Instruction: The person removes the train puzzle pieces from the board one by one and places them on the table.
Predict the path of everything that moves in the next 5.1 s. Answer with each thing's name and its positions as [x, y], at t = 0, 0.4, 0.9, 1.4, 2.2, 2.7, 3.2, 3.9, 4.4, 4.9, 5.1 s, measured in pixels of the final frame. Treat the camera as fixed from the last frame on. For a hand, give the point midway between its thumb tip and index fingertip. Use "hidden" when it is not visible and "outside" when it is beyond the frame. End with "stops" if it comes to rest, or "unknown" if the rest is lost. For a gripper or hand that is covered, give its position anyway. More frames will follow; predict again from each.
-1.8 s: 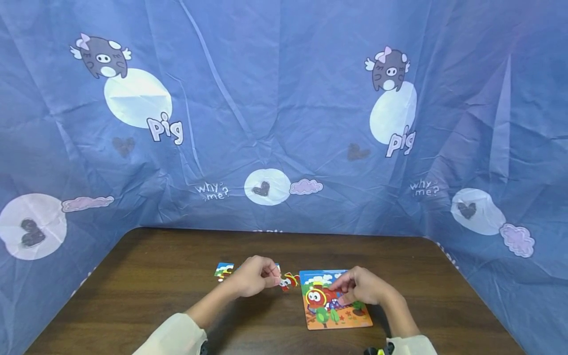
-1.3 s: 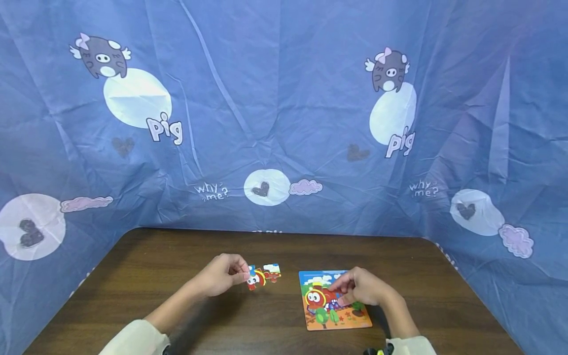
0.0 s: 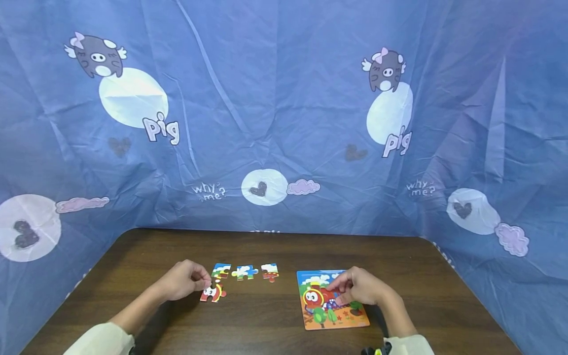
left hand: [212, 280] [211, 282] [228, 281] [259, 279] [303, 283] [318, 290] stops
right hand: [326, 290] [326, 290] [326, 288] [330, 289] [330, 289] [330, 288] [332, 289] [338, 287] stops

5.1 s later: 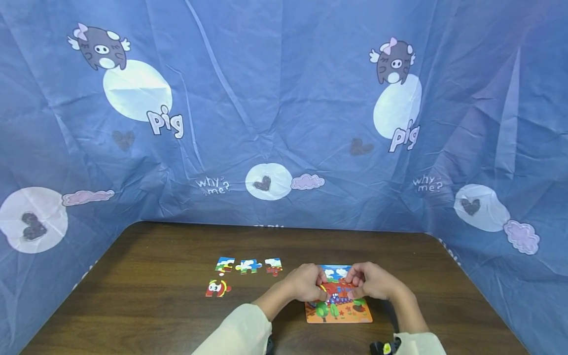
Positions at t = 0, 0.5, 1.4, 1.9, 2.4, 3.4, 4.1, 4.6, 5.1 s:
red train body puzzle piece with blue wheels: [334, 292] [333, 290] [334, 289] [332, 289] [324, 279] [276, 272] [252, 278] [245, 285] [247, 286]
left hand: [322, 286] [323, 285] [323, 283] [322, 279] [312, 270] [269, 264] [245, 268] [239, 276] [241, 277]

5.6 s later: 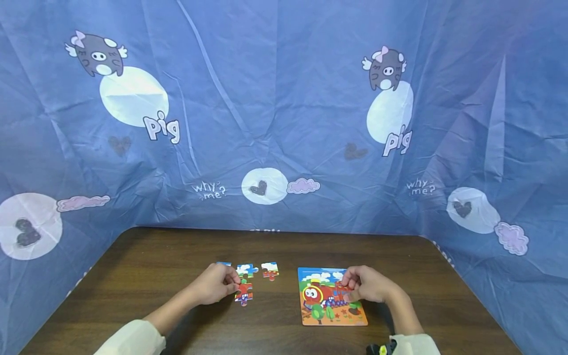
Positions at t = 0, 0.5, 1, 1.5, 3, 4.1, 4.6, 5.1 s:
left hand: [238, 282] [240, 281] [266, 276] [297, 275] [336, 290] [334, 285] [334, 283] [334, 279]

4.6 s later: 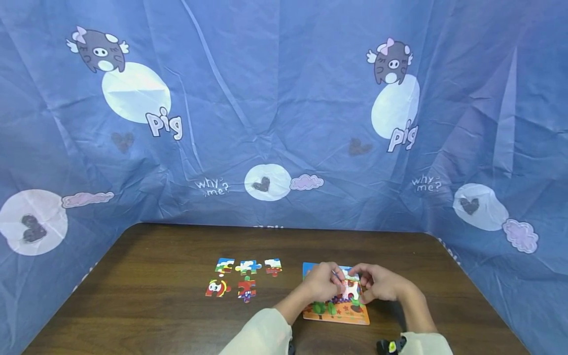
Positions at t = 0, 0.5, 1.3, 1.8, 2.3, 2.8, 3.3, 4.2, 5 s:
red train rear puzzle piece with green edge: [350, 289] [349, 284] [325, 270] [298, 271] [277, 284] [276, 290] [276, 291] hidden [270, 285]
left hand: [337, 280] [338, 276] [314, 263] [289, 262] [271, 273] [268, 281] [269, 281] [303, 288] [316, 295]

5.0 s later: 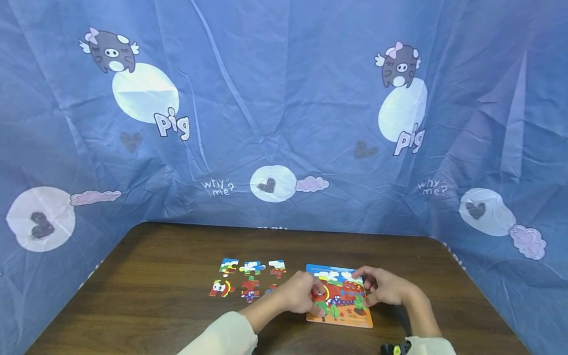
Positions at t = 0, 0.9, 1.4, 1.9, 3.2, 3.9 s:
right hand: [352, 286] [347, 284] [338, 292] [333, 298] stops

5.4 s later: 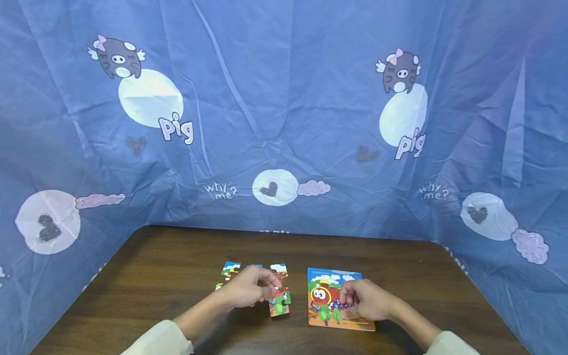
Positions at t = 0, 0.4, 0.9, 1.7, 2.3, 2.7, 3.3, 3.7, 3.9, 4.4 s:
corner puzzle piece with green tree: [280, 302] [252, 307] [223, 316] [215, 320] stops
left hand: [276, 285] [253, 289] [229, 296] [223, 300] [240, 291] [265, 289] [300, 291] [318, 300] [323, 303] [326, 309]

